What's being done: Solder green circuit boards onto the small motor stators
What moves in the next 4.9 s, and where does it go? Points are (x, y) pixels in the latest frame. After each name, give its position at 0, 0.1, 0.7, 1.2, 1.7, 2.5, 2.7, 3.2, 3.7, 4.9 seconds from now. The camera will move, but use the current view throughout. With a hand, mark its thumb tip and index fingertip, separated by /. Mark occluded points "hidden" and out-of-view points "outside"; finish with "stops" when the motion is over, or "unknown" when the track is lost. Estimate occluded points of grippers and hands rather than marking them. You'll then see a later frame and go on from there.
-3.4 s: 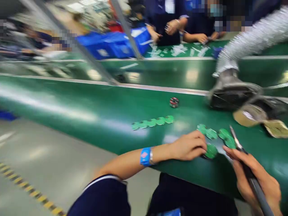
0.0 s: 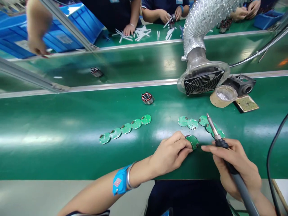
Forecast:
soldering iron: (230, 165) (231, 170) (226, 180) (233, 180) (210, 157) (209, 147) (205, 147) (223, 156) (224, 166) (229, 145)
left hand: (189, 149)/(191, 149) (189, 150)/(191, 150) (189, 151)/(191, 150) (190, 151)/(191, 150) (181, 151)/(180, 149) (193, 146)/(185, 148) (187, 143)/(184, 147) (184, 142)/(185, 143) (185, 140)/(186, 142) (187, 151)/(187, 136)
right hand: (214, 157)/(210, 151) (220, 164)/(214, 153) (222, 177)/(211, 169) (227, 176)/(217, 168) (198, 149)/(191, 145) (199, 143)/(191, 141) (195, 142)/(190, 135) (212, 153)/(208, 135) (218, 161)/(208, 156) (211, 141)/(210, 138)

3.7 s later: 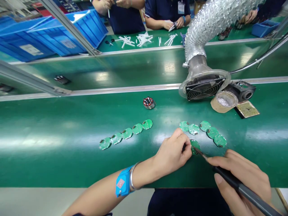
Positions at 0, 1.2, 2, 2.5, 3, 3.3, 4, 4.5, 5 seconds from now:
soldering iron: (227, 176) (232, 152) (212, 158) (209, 153) (211, 156) (204, 160) (203, 163) (207, 161) (208, 157)
round green circuit board: (194, 147) (192, 152) (167, 163) (171, 162) hidden (236, 149) hidden (180, 156) (161, 163)
small motor stator: hidden (186, 152) (166, 162) (170, 160) hidden hidden hidden (179, 151) (160, 158)
left hand: (187, 146)/(188, 148) (189, 158)/(189, 142) (187, 152)/(186, 148) (184, 153)/(187, 144) (194, 161)/(192, 150) (192, 160)/(194, 144) (195, 167)/(196, 144) (188, 146)/(184, 147) (182, 155)/(188, 144)
right hand: (222, 170)/(211, 165) (213, 148)/(212, 145) (198, 153)/(192, 148) (192, 156)/(191, 145) (190, 180)/(198, 147) (192, 159)/(195, 147) (192, 159)/(195, 144) (190, 158)/(195, 145) (189, 157)/(197, 143)

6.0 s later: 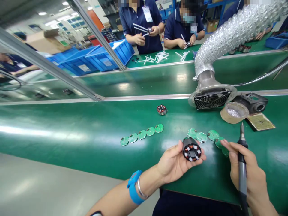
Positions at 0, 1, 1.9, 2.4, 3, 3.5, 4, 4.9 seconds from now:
soldering iron: (242, 162) hidden (216, 170) (222, 168) (216, 167) (220, 166) (241, 158) (219, 169)
round green circuit board: (189, 141) (164, 79) (152, 89) stops
small motor stator: (192, 151) (164, 82) (152, 91) stops
small motor stator: (162, 110) (162, 110) (201, 161) (200, 159) (204, 158) (209, 157) (208, 157) (202, 154)
round green circuit board: (226, 150) (226, 150) (226, 150) (226, 150) (226, 150) (226, 150) (227, 148) (208, 157)
left hand: (184, 138)/(200, 144) (168, 95)/(164, 90) (195, 167)/(194, 157) (182, 143)/(179, 146) (189, 141)/(184, 143) (193, 177)/(190, 160) (198, 150)/(190, 152) (203, 160)/(200, 157)

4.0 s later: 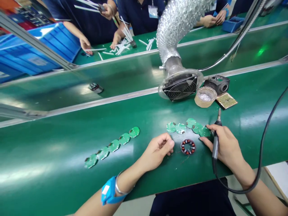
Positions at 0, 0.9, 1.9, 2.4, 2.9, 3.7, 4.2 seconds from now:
soldering iron: (216, 138) (199, 155) (207, 156) (217, 168) (231, 184) (218, 186) (205, 161)
small motor stator: (188, 147) (182, 146) (185, 150) hidden hidden hidden (183, 153)
round green circuit board: (205, 132) (188, 147) (189, 145) (192, 147) (189, 146) (189, 147) (186, 147)
left hand: (177, 143)/(170, 148) (183, 152)/(180, 150) (185, 150)/(185, 152) (187, 153)/(185, 153) (184, 151)/(184, 153) (184, 151)/(184, 153) (179, 152)/(183, 149)
right hand: (205, 137)/(210, 127) (194, 153)/(181, 144) (194, 151)/(190, 142) unknown

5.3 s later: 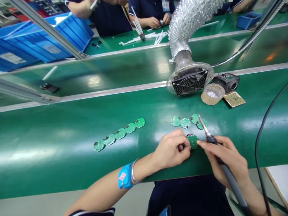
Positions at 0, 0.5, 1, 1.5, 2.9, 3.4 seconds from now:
soldering iron: (221, 161) (227, 179) (232, 182) (210, 155) (223, 154) (227, 162)
left hand: (187, 148)/(189, 150) (187, 147)/(190, 150) (187, 147)/(189, 150) (183, 150)/(189, 150) (185, 143)/(186, 144) (184, 142)/(185, 144)
right hand: (208, 151)/(199, 145) (224, 178)/(213, 167) (227, 178)/(217, 170) (199, 147)/(192, 141) (213, 150)/(206, 136) (219, 162)/(209, 157)

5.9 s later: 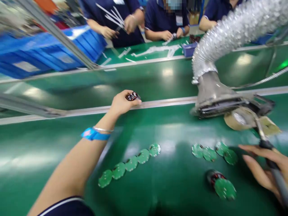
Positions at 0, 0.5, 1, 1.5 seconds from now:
soldering iron: (272, 163) outside outside outside
small motor stator: (215, 179) (215, 184) (217, 186) (223, 187)
round green circuit board: (225, 189) (224, 187) (218, 183) (219, 183)
small motor stator: (132, 97) (179, 158) stops
left hand: (142, 101)/(136, 96) (211, 198)/(211, 170) (218, 195)/(220, 179) (215, 195)/(213, 185)
right hand: (241, 154)/(247, 151) (240, 202)/(243, 213) (236, 195)/(236, 207) (233, 199)/(224, 193)

